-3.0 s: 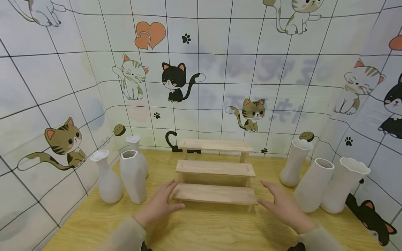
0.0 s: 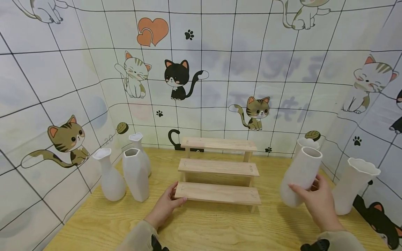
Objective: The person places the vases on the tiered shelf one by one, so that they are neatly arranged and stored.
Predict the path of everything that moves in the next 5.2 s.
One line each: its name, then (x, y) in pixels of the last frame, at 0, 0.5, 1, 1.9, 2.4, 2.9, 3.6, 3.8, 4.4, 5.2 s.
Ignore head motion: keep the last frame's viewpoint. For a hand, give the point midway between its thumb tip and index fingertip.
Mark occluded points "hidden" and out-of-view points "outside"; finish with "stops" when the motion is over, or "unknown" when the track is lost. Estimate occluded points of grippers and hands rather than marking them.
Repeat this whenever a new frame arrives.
white tapered vase with round mouth: (301, 176) (289, 172) (276, 170) (257, 171) (250, 171) (244, 171) (239, 172) (238, 172) (234, 172) (232, 172)
right hand: (304, 177) (291, 172) (278, 170) (260, 170) (254, 170) (248, 171) (242, 172) (240, 172) (236, 172) (234, 172)

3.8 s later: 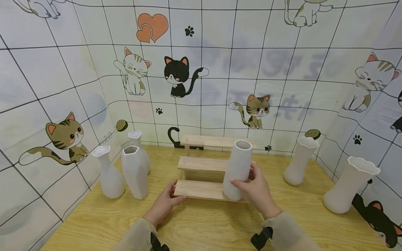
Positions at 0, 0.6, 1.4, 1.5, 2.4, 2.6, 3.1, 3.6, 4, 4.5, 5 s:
left hand: (184, 187) (184, 187) (184, 187) (184, 187) (184, 187) (184, 187) (183, 187) (183, 187) (183, 187) (178, 184) (157, 175)
right hand: (240, 171) (236, 171) (233, 170) (234, 170) (247, 174) (253, 177) (263, 185) (259, 193) stops

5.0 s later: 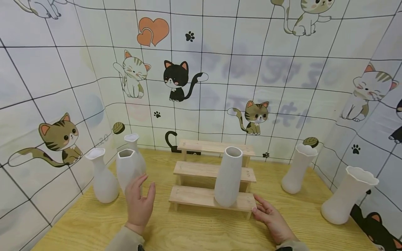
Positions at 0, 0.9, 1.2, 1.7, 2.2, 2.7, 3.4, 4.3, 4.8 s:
white faceted vase: (129, 173) (130, 176) (130, 176) (130, 176) (137, 169) (148, 165) (165, 167) (179, 169) (186, 169)
left hand: (152, 180) (135, 179) (135, 179) (136, 178) (144, 172) (154, 170) (171, 172) (185, 174) (191, 175)

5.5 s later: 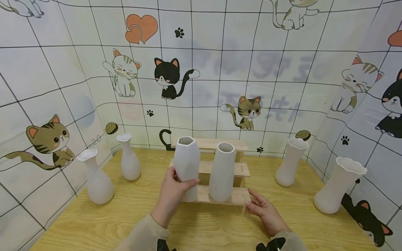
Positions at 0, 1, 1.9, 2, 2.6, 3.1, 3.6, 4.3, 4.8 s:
white faceted vase: (187, 169) (194, 169) (197, 169) (197, 169) stops
left hand: (193, 173) (200, 172) (202, 172) (202, 172) (205, 174) (205, 174) (188, 180) (129, 174) (100, 177)

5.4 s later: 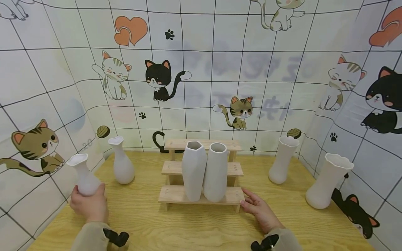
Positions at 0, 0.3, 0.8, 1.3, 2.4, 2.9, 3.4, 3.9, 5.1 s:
white bulbous vase with flared neck: (87, 183) (87, 183) (88, 183) (92, 183) (127, 170) (141, 163) (148, 157) (156, 151) (176, 143)
left hand: (91, 184) (91, 184) (92, 185) (96, 185) (131, 174) (143, 166) (151, 160) (159, 154) (180, 145)

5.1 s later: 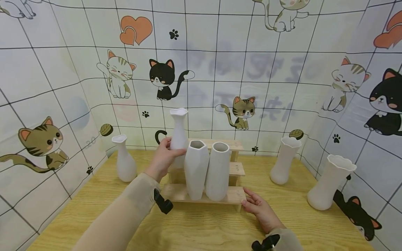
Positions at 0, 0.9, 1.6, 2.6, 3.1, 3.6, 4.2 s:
left hand: (183, 144) (188, 146) (188, 148) (180, 155) (165, 173) (168, 186) (170, 190)

